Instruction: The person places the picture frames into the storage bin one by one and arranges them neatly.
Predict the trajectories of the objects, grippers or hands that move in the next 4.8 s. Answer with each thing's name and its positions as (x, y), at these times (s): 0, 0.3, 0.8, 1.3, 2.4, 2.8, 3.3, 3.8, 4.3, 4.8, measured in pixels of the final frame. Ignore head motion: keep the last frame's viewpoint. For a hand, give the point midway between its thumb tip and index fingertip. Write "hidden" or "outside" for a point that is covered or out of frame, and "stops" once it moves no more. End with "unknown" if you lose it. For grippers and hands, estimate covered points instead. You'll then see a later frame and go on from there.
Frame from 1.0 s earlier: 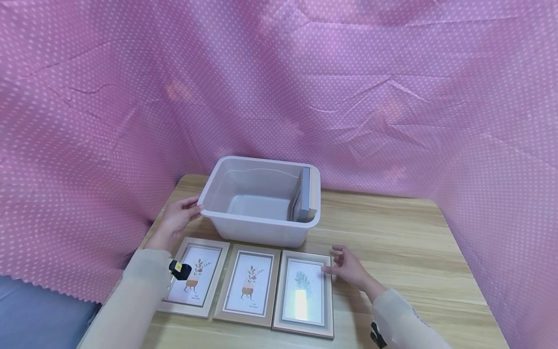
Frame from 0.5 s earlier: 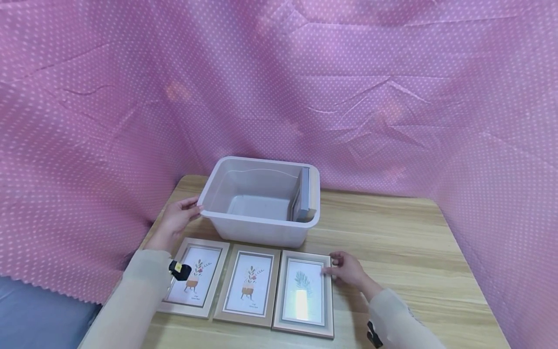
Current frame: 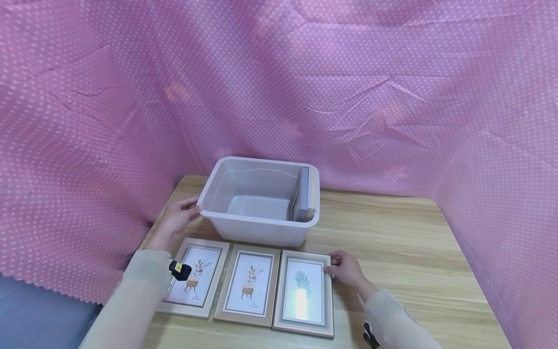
gold picture frame with green leaf print: (304, 292) (306, 294) (306, 293) (307, 291) (309, 289) (310, 280) (310, 270) (307, 249) (289, 214) (278, 179)
right hand: (323, 262) (324, 262) (324, 261) (326, 260) (330, 251) (333, 248) (334, 241) (339, 222) (333, 196) (324, 177)

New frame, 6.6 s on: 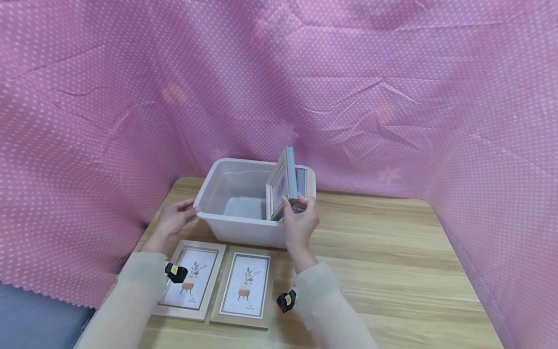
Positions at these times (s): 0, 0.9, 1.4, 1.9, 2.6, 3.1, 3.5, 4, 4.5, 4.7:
gold picture frame with green leaf print: (282, 184) (288, 186) (290, 191) stops
right hand: (286, 196) (285, 198) (284, 200) (284, 204) (285, 207) (286, 206) (286, 207) (289, 204) (305, 192) (310, 191)

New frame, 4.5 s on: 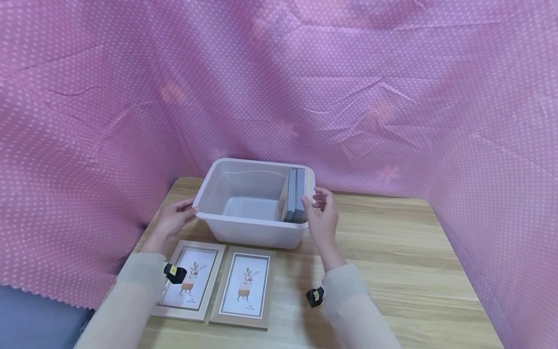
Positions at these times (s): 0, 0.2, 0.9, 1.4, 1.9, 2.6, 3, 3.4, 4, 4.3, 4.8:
left hand: (193, 204) (193, 205) (193, 205) (194, 204) (194, 204) (194, 203) (194, 203) (188, 201) (172, 217) (173, 230) (191, 245)
right hand: (305, 193) (309, 192) (315, 201) (311, 205) stops

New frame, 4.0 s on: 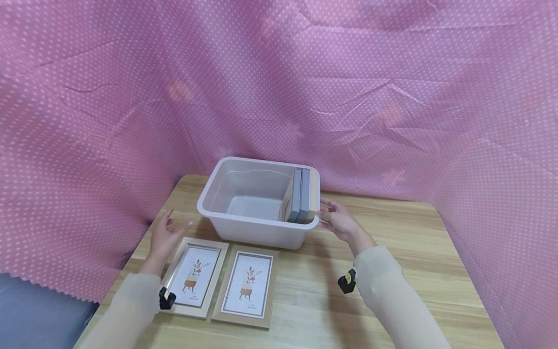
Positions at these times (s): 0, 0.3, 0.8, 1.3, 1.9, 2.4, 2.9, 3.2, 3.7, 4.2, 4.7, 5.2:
cream picture frame with potted plant print: (194, 276) (194, 276) (194, 276) (194, 276) (194, 276) (193, 279) (193, 278) (192, 278) (184, 273) (178, 267) (176, 255) (182, 238)
left hand: (177, 214) (177, 227) (194, 243) (208, 250) (211, 250) (212, 249) (212, 248) (211, 248) (201, 240) (196, 238) (190, 232) (188, 228)

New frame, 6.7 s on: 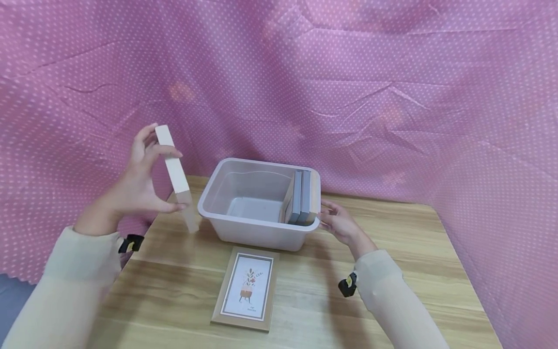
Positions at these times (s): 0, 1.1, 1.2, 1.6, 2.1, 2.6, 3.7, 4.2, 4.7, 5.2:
cream picture frame with potted plant print: (178, 178) (236, 156) (242, 158) (257, 168) (265, 183) (268, 192) (278, 198) (281, 199) stops
left hand: (179, 182) (238, 166) (243, 167) (260, 174) (267, 189) (270, 200) (278, 206) (280, 207) (283, 205) (287, 201)

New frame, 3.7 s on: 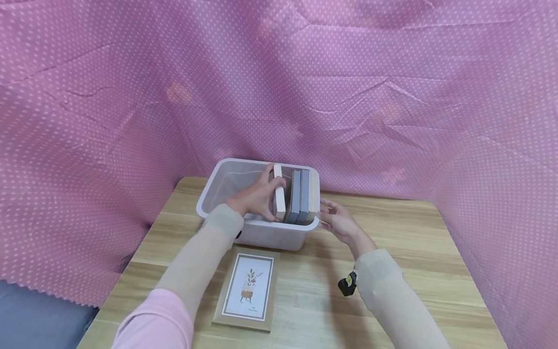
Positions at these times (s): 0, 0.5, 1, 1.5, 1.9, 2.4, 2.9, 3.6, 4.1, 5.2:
left hand: (278, 203) (279, 205) (282, 203) (286, 199) (286, 198) (285, 195) (279, 186) (262, 195) (260, 225) (261, 260)

